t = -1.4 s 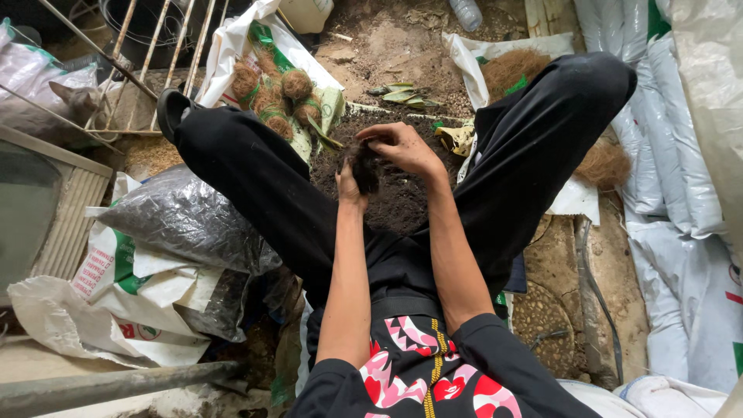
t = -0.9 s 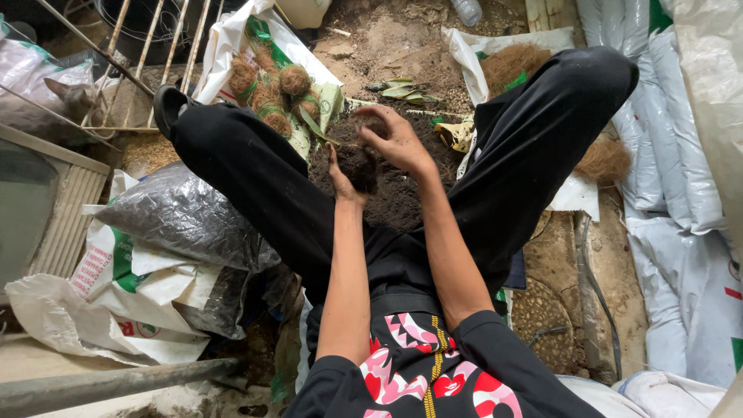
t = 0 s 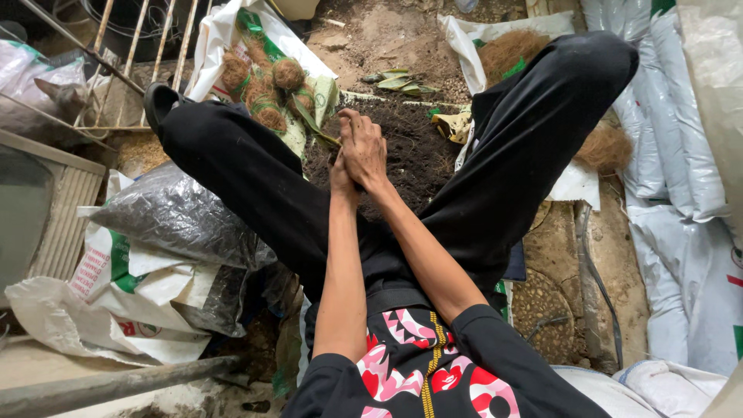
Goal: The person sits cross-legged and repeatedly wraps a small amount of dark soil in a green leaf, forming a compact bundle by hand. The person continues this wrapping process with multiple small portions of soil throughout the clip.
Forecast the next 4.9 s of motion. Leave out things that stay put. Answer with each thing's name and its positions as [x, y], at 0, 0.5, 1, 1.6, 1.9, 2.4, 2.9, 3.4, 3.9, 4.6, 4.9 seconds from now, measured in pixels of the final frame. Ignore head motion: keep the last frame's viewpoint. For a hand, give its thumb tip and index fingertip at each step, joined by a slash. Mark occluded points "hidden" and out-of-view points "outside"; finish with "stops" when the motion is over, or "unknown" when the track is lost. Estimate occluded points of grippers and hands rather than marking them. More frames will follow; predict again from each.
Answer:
dark soil ball with green leaf cutting: [352, 156] [357, 157] [360, 169] [356, 162] [357, 160] [363, 157] [365, 156] [355, 154] [355, 155] [354, 155] [334, 157]
left hand: [346, 143]/[352, 136] [356, 149]/[358, 145] [349, 149]/[349, 146] [359, 139]/[350, 142] [357, 140]/[351, 138] [337, 136]/[354, 130] [347, 136]/[358, 135] [345, 138]/[353, 132] [358, 138]/[352, 139] [353, 137]/[346, 140] [341, 142]/[326, 141]
right hand: [344, 123]/[345, 114] [355, 122]/[354, 120] [373, 195]/[373, 160] [376, 216]/[371, 196] [366, 165]/[368, 164] [360, 145]/[357, 127] [366, 139]/[364, 122] [358, 144]/[353, 122] [372, 135]/[345, 143] [372, 135]/[348, 152] [359, 139]/[338, 136]

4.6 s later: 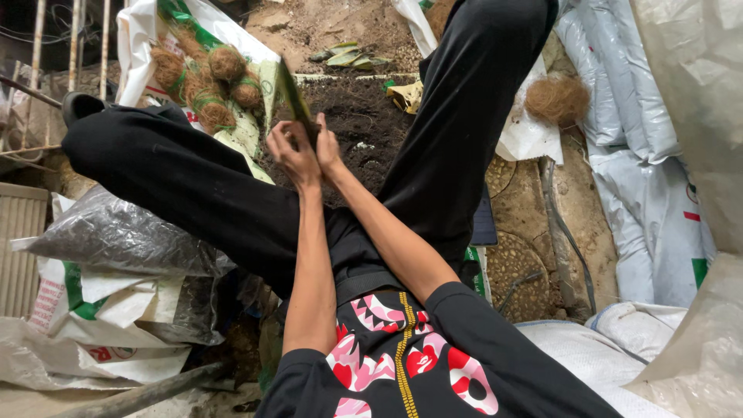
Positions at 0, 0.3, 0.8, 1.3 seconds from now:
dark soil ball with green leaf cutting: [305, 140] [284, 146] [285, 160] [296, 152]
left hand: [298, 122]/[293, 125] [289, 129]/[274, 129] [286, 142]/[266, 163] [279, 138]/[282, 133]
right hand: [321, 116]/[299, 138] [305, 123]/[285, 123] [323, 143]/[346, 121] [308, 183]/[304, 165]

